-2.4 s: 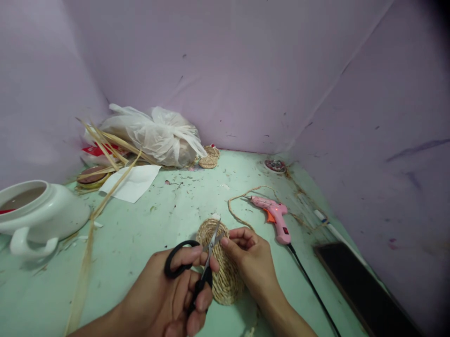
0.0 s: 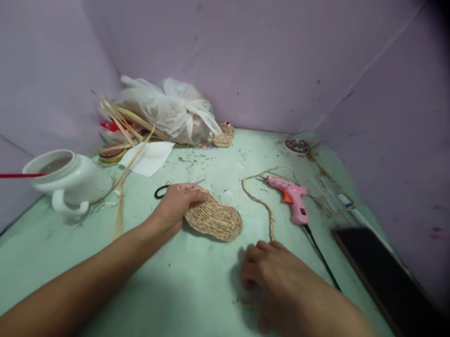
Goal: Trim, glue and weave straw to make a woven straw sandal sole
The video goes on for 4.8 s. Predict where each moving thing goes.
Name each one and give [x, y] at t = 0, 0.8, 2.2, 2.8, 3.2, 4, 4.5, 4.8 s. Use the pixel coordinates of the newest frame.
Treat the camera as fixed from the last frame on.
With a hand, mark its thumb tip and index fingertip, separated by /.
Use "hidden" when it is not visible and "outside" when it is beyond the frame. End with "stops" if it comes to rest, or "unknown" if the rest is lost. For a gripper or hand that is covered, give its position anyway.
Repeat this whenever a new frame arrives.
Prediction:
woven straw sandal sole: [213, 218] [223, 233] [233, 251] [233, 259] [230, 253] [226, 252] stops
left hand: [211, 198]/[209, 197] [229, 218]/[226, 215] [223, 222]/[221, 215] [218, 228]/[231, 233] [214, 222]/[222, 229] [224, 225]/[223, 231] [225, 226]/[228, 235] [225, 225]/[227, 233]
right hand: [267, 302]/[255, 302] [238, 232]/[235, 235] [231, 228]/[229, 234] [223, 233]/[222, 240] [230, 230]/[224, 224] [237, 228]/[232, 230] [235, 232]/[228, 238] [229, 228]/[225, 232]

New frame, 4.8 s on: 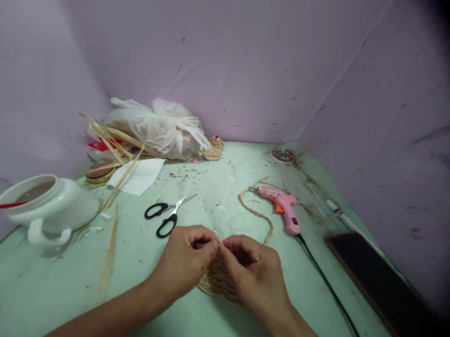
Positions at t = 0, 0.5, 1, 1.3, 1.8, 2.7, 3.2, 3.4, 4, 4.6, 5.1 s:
woven straw sandal sole: [218, 276] [219, 276] [218, 284] [220, 286] [223, 283] [217, 273] [220, 263] [221, 260] [223, 267] [222, 263] [228, 258]
left hand: [217, 245]/[220, 252] [221, 248]/[219, 250] [218, 264]/[226, 278] [209, 263]/[225, 274] [220, 250]/[223, 255] [201, 250]/[204, 248] [216, 244]/[215, 232] [216, 239]/[214, 232] [225, 244]/[219, 244] [223, 246]/[220, 246] [181, 219]/[184, 210]
right hand: [221, 247]/[219, 251] [221, 250]/[221, 255] [217, 268]/[228, 280] [226, 268]/[227, 279] [224, 254]/[231, 267] [230, 252]/[229, 259] [227, 253]/[228, 260] [227, 247]/[230, 255] [229, 242]/[229, 253] [226, 243]/[219, 242] [232, 234]/[226, 240]

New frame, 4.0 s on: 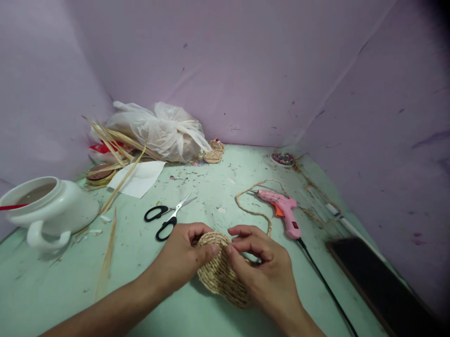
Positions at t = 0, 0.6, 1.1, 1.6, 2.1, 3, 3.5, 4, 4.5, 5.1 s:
black-handled scissors: [169, 213] [169, 213] [170, 215] [172, 208] [179, 204] [201, 245] [199, 251] [202, 252] [205, 252] [210, 255]
woven straw sandal sole: [223, 271] [221, 268] [228, 263] [230, 261] [232, 259] [233, 264] [232, 266] [231, 266] [228, 268] [233, 265]
left hand: [225, 249]/[219, 248] [223, 250]/[220, 250] [181, 222]/[184, 213] [167, 215]/[166, 218] [177, 209]/[189, 192] [187, 240]/[199, 235] [193, 242]/[205, 233] [186, 243]/[204, 236] [176, 251]/[195, 245] [173, 258]/[193, 248]
right hand: [229, 246]/[229, 258] [226, 247]/[219, 246] [232, 238]/[226, 244] [234, 235]/[228, 240] [237, 233]/[230, 238] [236, 237]/[228, 242] [236, 239]/[227, 243] [235, 240]/[225, 242] [232, 248]/[220, 249] [235, 241]/[228, 243]

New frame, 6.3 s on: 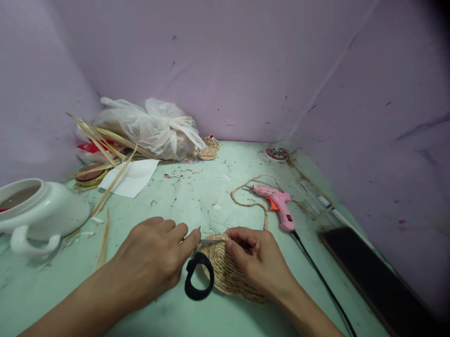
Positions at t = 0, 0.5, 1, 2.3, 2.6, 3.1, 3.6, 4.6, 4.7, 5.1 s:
black-handled scissors: [198, 256] [193, 235] [210, 259] [205, 254] [205, 255] [206, 252] [212, 255] [205, 257] [206, 257] [207, 252]
left hand: [175, 247]/[195, 239] [187, 237]/[182, 257] [177, 264]/[196, 248] [182, 256]/[198, 243] [180, 257]/[199, 243] [170, 261]/[193, 247] [183, 258]/[197, 243] [181, 250]/[198, 241] [179, 251]/[198, 241] [173, 257]/[193, 248]
right hand: [228, 242]/[221, 249] [226, 247]/[217, 251] [225, 242]/[218, 246] [228, 237]/[226, 239] [228, 238]/[227, 239] [226, 239]/[221, 239] [224, 241]/[216, 248] [225, 241]/[227, 236] [225, 241]/[226, 236] [223, 242]/[222, 235]

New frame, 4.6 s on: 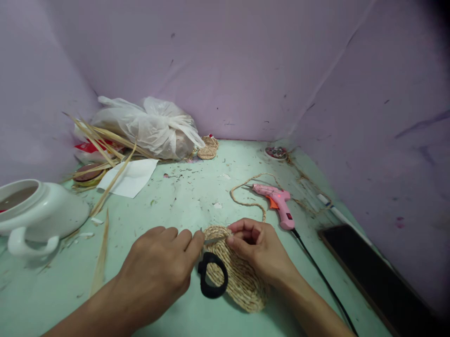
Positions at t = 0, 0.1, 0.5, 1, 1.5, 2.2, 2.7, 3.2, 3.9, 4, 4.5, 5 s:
black-handled scissors: [207, 256] [207, 256] [209, 251] [216, 249] [196, 246] [201, 253] [201, 251] [202, 249] [212, 258] [214, 261] [219, 255] [170, 206]
woven straw sandal sole: [236, 270] [235, 269] [233, 269] [229, 272] [231, 265] [230, 268] [229, 267] [229, 268] [232, 274] [232, 275] [228, 275] [229, 254]
left hand: [182, 249]/[199, 240] [180, 251]/[199, 240] [174, 256]/[194, 247] [183, 257]/[196, 252] [167, 248]/[185, 239] [172, 253]/[194, 241] [172, 253]/[191, 244] [173, 254]/[193, 246] [180, 260]/[199, 244] [184, 259]/[199, 243] [185, 254]/[201, 238] [145, 215]/[155, 215]
right hand: [227, 240]/[228, 235] [226, 240]/[227, 235] [224, 240]/[223, 234] [227, 242]/[222, 236] [226, 238]/[225, 234] [225, 241]/[223, 236] [226, 239]/[224, 235] [225, 240]/[224, 235] [225, 242]/[224, 239] [225, 243]/[223, 236] [219, 250]/[216, 238] [230, 232]/[233, 222]

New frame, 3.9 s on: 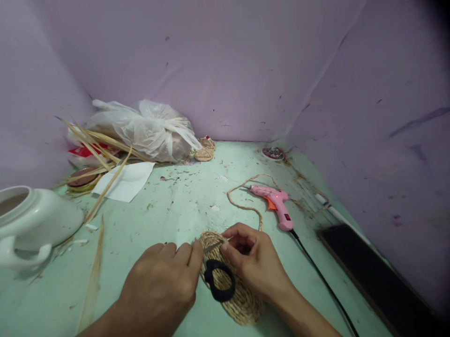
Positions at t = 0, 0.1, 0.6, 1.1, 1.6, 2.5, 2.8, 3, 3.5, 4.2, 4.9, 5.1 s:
black-handled scissors: [210, 263] [212, 265] [217, 259] [166, 210] [153, 215] stops
woven straw sandal sole: [231, 279] [231, 280] [226, 281] [227, 258] [211, 255] [211, 253] [212, 262] [213, 262] [210, 308] [207, 308] [216, 297] [220, 284]
braided straw cord: [245, 208] [245, 208] [245, 208] [245, 208] [245, 208] [245, 208] [245, 208] [245, 208] [239, 226] [242, 224] [235, 225] [229, 217]
left hand: [177, 266]/[196, 249] [180, 265]/[197, 248] [182, 260]/[198, 242] [140, 221]/[151, 220] [197, 244]/[205, 243] [189, 253]/[208, 257] [192, 260]/[217, 264] [196, 263]/[217, 268] [210, 278]/[198, 287] [210, 274]/[212, 273] [223, 246]/[213, 262] [212, 236]/[204, 236]
right hand: [223, 246]/[222, 243] [223, 247]/[220, 240] [217, 254]/[214, 242] [227, 235]/[231, 225] [221, 256]/[218, 257] [226, 266]/[217, 273] [225, 269]/[223, 278] [225, 264]/[227, 277] [214, 250]/[218, 268] [227, 285]/[224, 284] [231, 272]/[234, 275] [222, 268]/[225, 258]

